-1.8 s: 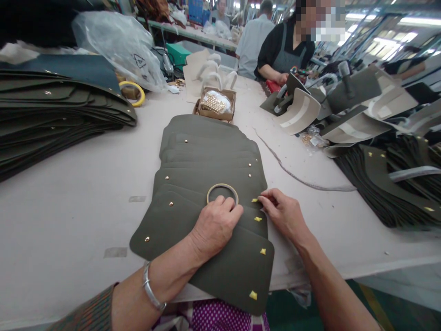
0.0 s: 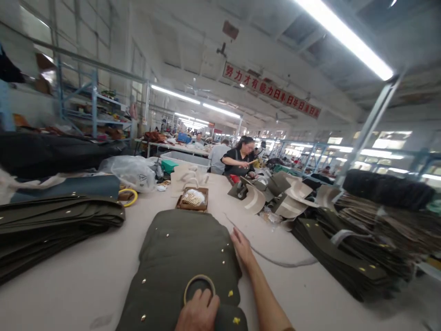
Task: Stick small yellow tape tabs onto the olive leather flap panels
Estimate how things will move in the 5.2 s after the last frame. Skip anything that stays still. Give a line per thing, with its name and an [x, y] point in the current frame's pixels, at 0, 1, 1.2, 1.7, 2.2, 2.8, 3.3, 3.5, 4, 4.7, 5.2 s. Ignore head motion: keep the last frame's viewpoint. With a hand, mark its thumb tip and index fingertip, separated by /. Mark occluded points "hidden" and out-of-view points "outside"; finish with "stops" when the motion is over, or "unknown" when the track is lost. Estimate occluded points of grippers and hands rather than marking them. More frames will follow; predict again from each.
yellow tape roll: [200, 291] [169, 299] [170, 297] [197, 264] [192, 258] [191, 262] [186, 272] [187, 274] [185, 275] [181, 275] [190, 275]
fanned stack of olive leather panels: [187, 280] outside [160, 330] stops
small yellow tape tab: hidden hidden hidden hidden hidden hidden [210, 265] [210, 267] [209, 266] [207, 305] [207, 303]
left hand: [204, 308]/[214, 308] [180, 317]/[182, 322] [180, 317]/[182, 322] [206, 272]/[212, 251] [203, 266]/[206, 250] [202, 265]/[206, 266] [199, 286]/[199, 289] [199, 292]/[199, 296] [195, 292]/[197, 297] [191, 286]/[199, 281] [199, 292]/[207, 271]
right hand: [232, 233]/[233, 227] [206, 242]/[212, 233] [217, 240]/[220, 232] [223, 265]/[219, 263] [209, 263]/[203, 261] [212, 264]/[209, 268] [211, 263]/[214, 268] [210, 267]/[212, 273] [214, 267]/[213, 267] [211, 296]/[215, 305] [210, 289]/[202, 289]

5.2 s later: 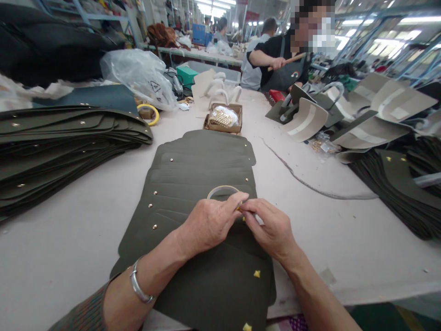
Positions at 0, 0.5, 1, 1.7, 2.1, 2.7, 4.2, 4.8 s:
yellow tape roll: [225, 198] [219, 195] [218, 191] [211, 195] [211, 199] [220, 201] [219, 209] [218, 209]
left hand: [237, 213]/[245, 196] [234, 205]/[232, 212] [230, 202]/[232, 206] [225, 204]/[226, 207] [228, 210]/[227, 211] [235, 213]/[242, 191] [233, 223]/[235, 223] [232, 221]/[234, 222]
right hand: [248, 213]/[240, 212] [239, 203]/[240, 207] [239, 191]/[242, 195] [241, 193]/[242, 191] [245, 196]/[244, 197] [249, 208]/[244, 203] [250, 223]/[248, 226] [252, 225]/[249, 227]

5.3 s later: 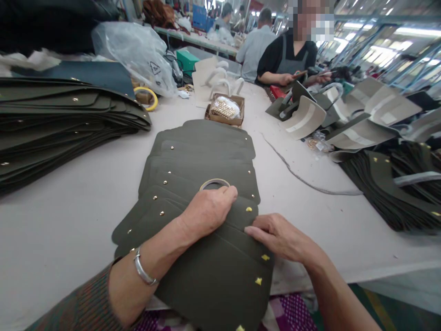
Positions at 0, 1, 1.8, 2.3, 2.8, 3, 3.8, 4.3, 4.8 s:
yellow tape roll: [216, 190] [227, 193] [221, 185] [221, 186] [218, 184] [224, 185] [225, 188] [222, 185] [221, 186]
small yellow tape tab: hidden hidden [252, 197] [253, 197] [249, 197] [249, 199] [251, 208] [252, 214] [252, 214]
left hand: [232, 199]/[231, 202] [242, 204]/[240, 206] [236, 197]/[234, 200] [236, 197]/[234, 200] [234, 195]/[234, 197] [237, 196]/[245, 187] [241, 199]/[238, 203] [234, 198]/[234, 200] [232, 200]/[233, 202]
right hand: [248, 226]/[258, 242] [251, 204]/[248, 205] [253, 196]/[252, 200] [259, 197]/[258, 196] [253, 199]/[252, 203] [256, 210]/[256, 216] [250, 201]/[245, 204] [254, 189]/[254, 192] [255, 189]/[255, 188]

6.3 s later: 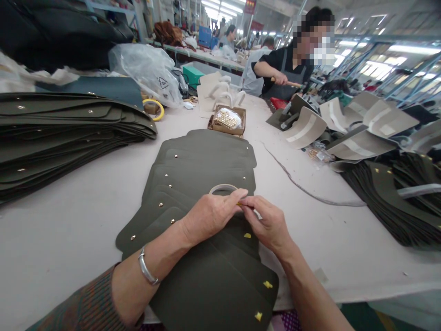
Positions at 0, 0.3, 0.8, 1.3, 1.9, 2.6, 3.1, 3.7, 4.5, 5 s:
yellow tape roll: [225, 196] [225, 196] [218, 190] [217, 192] [217, 192] [217, 192] [218, 191] [234, 197] [230, 198] [228, 196]
left hand: [240, 209]/[245, 194] [239, 206]/[239, 205] [231, 202]/[231, 204] [231, 203]/[231, 205] [231, 202]/[231, 204] [231, 202]/[230, 203] [234, 202]/[234, 202] [239, 205]/[243, 196] [237, 207]/[239, 194] [237, 202]/[236, 193]
right hand: [247, 208]/[238, 206] [249, 208]/[243, 209] [248, 203]/[247, 207] [248, 204]/[247, 208] [248, 203]/[249, 207] [252, 202]/[252, 201] [252, 208]/[251, 210] [245, 206]/[244, 212] [245, 212]/[241, 206] [251, 206]/[257, 189]

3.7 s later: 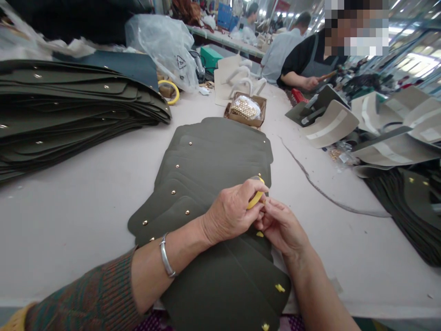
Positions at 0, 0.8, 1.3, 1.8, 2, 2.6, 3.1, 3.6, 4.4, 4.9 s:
yellow tape roll: [254, 193] [249, 193] [247, 191] [246, 191] [246, 190] [235, 187] [231, 186] [231, 186] [235, 183] [241, 186]
left hand: [259, 202]/[265, 193] [255, 204]/[259, 190] [256, 198]/[256, 188] [254, 198]/[256, 188] [257, 196]/[256, 187] [251, 198]/[252, 195] [245, 200]/[247, 200] [244, 200]/[247, 199] [248, 195]/[251, 193] [254, 201]/[262, 185]
right hand: [265, 203]/[261, 209] [263, 209]/[258, 203] [270, 204]/[278, 187] [272, 203]/[277, 193] [269, 203]/[271, 192] [263, 199]/[263, 190] [260, 196]/[261, 189] [264, 202]/[261, 203] [263, 211]/[263, 221] [264, 202]/[255, 200]

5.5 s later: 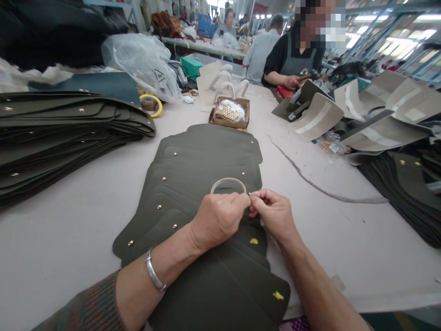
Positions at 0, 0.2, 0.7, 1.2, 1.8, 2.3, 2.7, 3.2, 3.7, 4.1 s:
yellow tape roll: [229, 191] [223, 191] [222, 189] [221, 189] [217, 192] [221, 189] [224, 191] [224, 190] [215, 191] [214, 192]
small yellow tape tab: hidden [257, 196] [247, 194] [247, 193] [245, 207] [243, 220] [243, 220] [243, 220] hidden hidden
left hand: [243, 206]/[241, 212] [239, 204]/[238, 207] [235, 204]/[235, 207] [233, 203]/[234, 205] [231, 204]/[231, 207] [235, 199]/[241, 193] [238, 203]/[243, 193] [237, 201]/[235, 205] [229, 204]/[230, 205] [227, 204]/[229, 206]
right hand: [252, 197]/[252, 202] [257, 194]/[258, 197] [249, 194]/[248, 198] [254, 198]/[251, 199] [248, 192]/[249, 198] [253, 202]/[250, 202] [247, 202]/[240, 204] [248, 194]/[250, 200] [246, 206]/[245, 210] [245, 212]/[240, 216]

